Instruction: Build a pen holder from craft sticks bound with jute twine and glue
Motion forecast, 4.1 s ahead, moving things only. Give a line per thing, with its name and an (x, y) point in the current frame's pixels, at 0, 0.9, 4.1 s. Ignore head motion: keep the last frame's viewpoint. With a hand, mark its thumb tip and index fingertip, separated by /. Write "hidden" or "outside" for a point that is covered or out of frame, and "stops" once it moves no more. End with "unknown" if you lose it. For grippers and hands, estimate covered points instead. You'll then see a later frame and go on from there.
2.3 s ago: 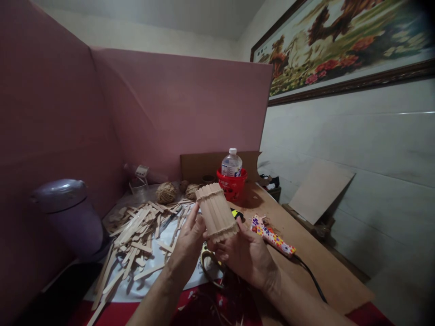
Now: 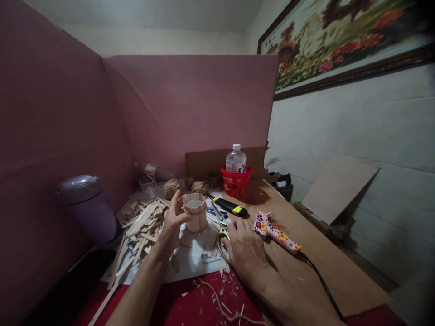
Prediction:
left hand: (191, 213)/(180, 191) (182, 201)/(172, 188) (197, 307)/outside
right hand: (226, 237)/(227, 232) (227, 233)/(225, 234) (216, 248)/(218, 251)

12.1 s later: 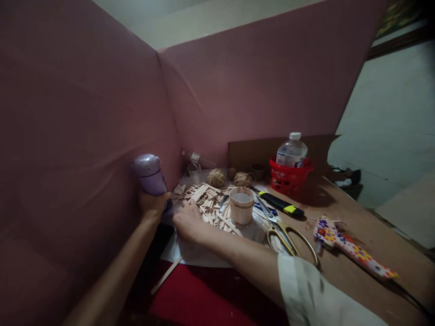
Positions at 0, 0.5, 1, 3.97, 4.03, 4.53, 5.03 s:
purple thermos: (154, 184) (152, 181) (157, 182) hidden (161, 181) (163, 184) (163, 184)
left hand: (171, 192)/(157, 186) (171, 190)/(155, 185) (164, 185)/(160, 184) unknown
right hand: (177, 228)/(179, 226) (168, 264)/(171, 264) (163, 268)/(167, 268) (315, 271)/(305, 269) (323, 262)/(312, 262) (331, 261)/(316, 259) (369, 224)/(357, 228)

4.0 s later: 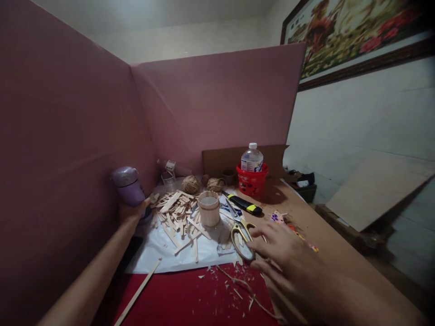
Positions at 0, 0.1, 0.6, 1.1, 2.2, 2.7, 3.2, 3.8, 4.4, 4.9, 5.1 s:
right hand: (257, 256)/(251, 257) (263, 248)/(256, 250) (267, 246)/(259, 247) (289, 213)/(284, 217) (227, 221)/(225, 217) (221, 229)/(218, 222) (228, 223)/(225, 217) (226, 221)/(222, 218) (224, 219)/(220, 218) (221, 218)/(218, 218) (222, 221)/(218, 222)

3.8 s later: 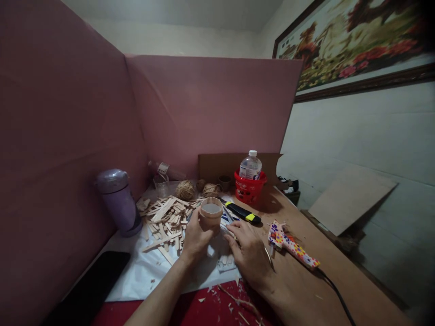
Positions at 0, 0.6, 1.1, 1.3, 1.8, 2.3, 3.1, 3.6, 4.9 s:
short craft stick piece: hidden hidden hidden hidden (181, 196) (159, 175) (195, 172) hidden hidden
left hand: (217, 225)/(207, 206) (182, 213)/(184, 208) (192, 224)/(197, 227) (193, 224)/(197, 224) (179, 208)/(179, 201) (169, 185)/(162, 179) (181, 156)/(180, 156) (186, 170)/(184, 169) (174, 206)/(172, 205)
right hand: (229, 233)/(224, 230) (228, 231)/(222, 229) (223, 229)/(219, 230) (223, 233)/(219, 233) (224, 232)/(220, 233) (223, 233)/(220, 235) (220, 239)/(219, 243) (225, 235)/(223, 240) (225, 233)/(223, 239)

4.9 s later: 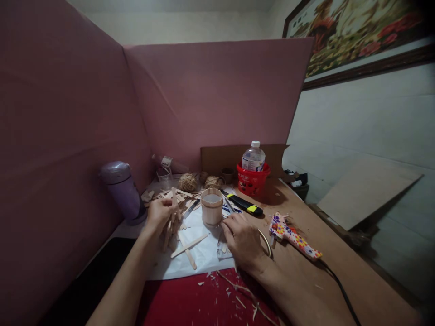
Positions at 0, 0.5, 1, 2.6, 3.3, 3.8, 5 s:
flat craft stick: (174, 198) (171, 205) (185, 213) (183, 219) hidden hidden hidden
thin craft stick piece: hidden hidden hidden hidden (166, 176) (179, 185) (187, 193)
left hand: (176, 198)/(174, 197) (174, 200)/(172, 200) (180, 203)/(183, 206) (174, 201)/(170, 198) (167, 178)/(166, 182) (170, 177)/(167, 179) (183, 205)/(186, 203)
right hand: (224, 223)/(223, 229) (223, 223)/(221, 228) (223, 224)/(220, 229) (222, 225)/(219, 231) (221, 227)/(219, 235) (221, 227)/(219, 235) (219, 232)/(218, 237)

